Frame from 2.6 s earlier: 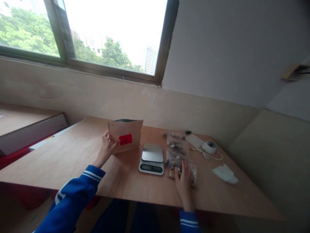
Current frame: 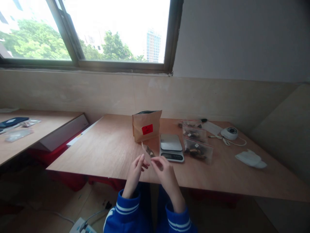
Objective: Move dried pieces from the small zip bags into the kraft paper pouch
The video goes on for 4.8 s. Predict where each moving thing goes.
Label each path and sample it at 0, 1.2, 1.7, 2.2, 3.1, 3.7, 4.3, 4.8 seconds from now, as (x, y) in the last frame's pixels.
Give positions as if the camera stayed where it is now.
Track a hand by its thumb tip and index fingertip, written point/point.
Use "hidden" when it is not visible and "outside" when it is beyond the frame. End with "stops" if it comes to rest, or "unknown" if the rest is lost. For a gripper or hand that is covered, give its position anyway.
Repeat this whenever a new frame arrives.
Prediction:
small clear zip bag: (150, 156) (165, 163) (157, 165) (148, 171) (152, 170) (149, 168) (146, 155) (145, 152)
tan and brown dried pieces: hidden hidden hidden hidden hidden (160, 164) (166, 146) (148, 108)
left hand: (145, 156)/(147, 165) (151, 165)/(150, 179) (145, 160)/(155, 154) (141, 158)/(150, 160) (148, 162)/(152, 157) (143, 160)/(149, 156) (139, 155)/(143, 150) (140, 153)/(143, 147)
right hand: (153, 161)/(150, 162) (180, 155)/(179, 158) (172, 156)/(168, 156) (152, 173)/(148, 159) (150, 167)/(151, 158) (154, 162)/(154, 155) (164, 146)/(167, 140) (147, 109)/(145, 105)

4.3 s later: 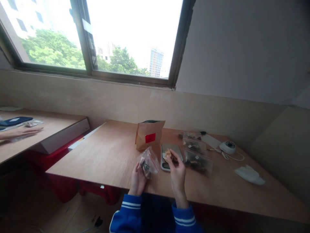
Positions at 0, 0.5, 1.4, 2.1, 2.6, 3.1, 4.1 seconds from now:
tan and brown dried pieces: (170, 155) (154, 118) hidden hidden hidden hidden hidden
left hand: (141, 163)/(145, 158) (141, 161)/(145, 155) (141, 160)/(146, 156) (142, 165)/(144, 162) (147, 162)/(150, 158) (146, 160)/(147, 155) (145, 160)/(149, 157)
right hand: (168, 155)/(170, 150) (153, 118)/(151, 115) (155, 126)/(147, 123) (149, 161)/(147, 161) (149, 166)/(147, 164) (148, 162)/(147, 158) (157, 149)/(157, 145)

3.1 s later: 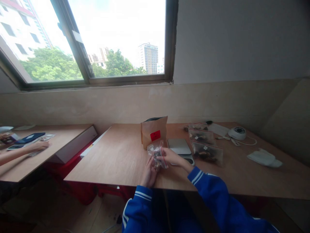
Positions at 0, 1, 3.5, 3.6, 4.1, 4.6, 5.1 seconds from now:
small clear zip bag: (157, 157) (157, 156) (163, 158) (163, 158) (163, 156) (164, 161) (166, 160)
right hand: (156, 159)/(154, 155) (163, 145)/(163, 141) (160, 160)/(157, 156) (159, 161)/(156, 158) (160, 157)/(158, 157) (159, 158)/(157, 155) (161, 155)/(159, 155)

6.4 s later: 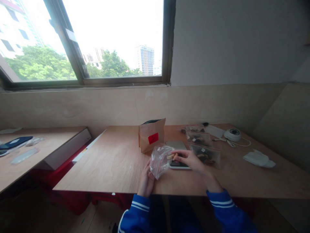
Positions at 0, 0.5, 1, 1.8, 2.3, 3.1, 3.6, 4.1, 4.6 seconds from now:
small clear zip bag: (160, 161) (159, 162) (159, 164) (162, 161) (161, 174) (133, 169) (128, 164) stops
small clear zip bag: (207, 157) (207, 157) (207, 157) (207, 157) (207, 157) (204, 153) (210, 158) (173, 155) (168, 172)
pale and dark dried pieces: (171, 157) (154, 120) hidden hidden hidden hidden hidden hidden hidden
left hand: (152, 163)/(153, 158) (151, 164)/(153, 159) (151, 164)/(153, 159) (153, 167)/(152, 160) (150, 161)/(152, 162) (128, 164)/(125, 159) (133, 174)/(134, 166) (162, 167)/(164, 166) (159, 172)/(158, 171)
right hand: (173, 156)/(170, 152) (153, 121)/(150, 116) (152, 122)/(147, 118) (167, 166)/(174, 157) (169, 176)/(168, 166) (206, 148)/(202, 146) (214, 149)/(213, 151) (175, 156)/(172, 159) (159, 171)/(159, 177)

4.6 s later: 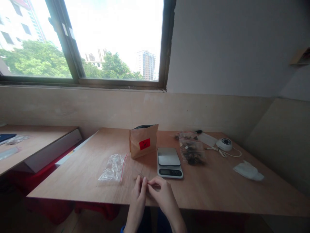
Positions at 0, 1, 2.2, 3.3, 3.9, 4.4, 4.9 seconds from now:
small clear zip bag: (149, 186) (160, 181) (141, 175) (147, 180) (147, 181) (149, 180) (149, 179)
left hand: (146, 181)/(145, 180) (146, 189)/(147, 204) (138, 163)/(144, 160) (143, 165)/(147, 165) (145, 166)/(148, 163) (146, 167)/(147, 166) (144, 168)/(147, 166)
right hand: (146, 181)/(146, 187) (171, 170)/(171, 173) (149, 170)/(142, 166) (152, 163)/(148, 166) (146, 180)/(146, 163) (151, 172)/(146, 164) (151, 172)/(146, 167)

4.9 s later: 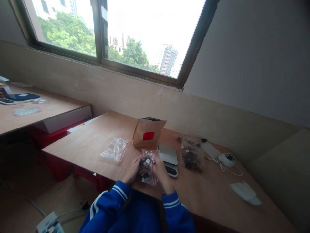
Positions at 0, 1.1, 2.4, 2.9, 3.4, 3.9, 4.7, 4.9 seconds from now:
small clear zip bag: (148, 167) (144, 161) (145, 158) (147, 160) (147, 158) stops
right hand: (149, 162)/(145, 156) (155, 122)/(153, 116) (145, 157)/(144, 150) (144, 157)/(141, 153) (148, 157)/(147, 154) (162, 130)/(161, 127) (152, 125)/(150, 124) (155, 126)/(153, 120)

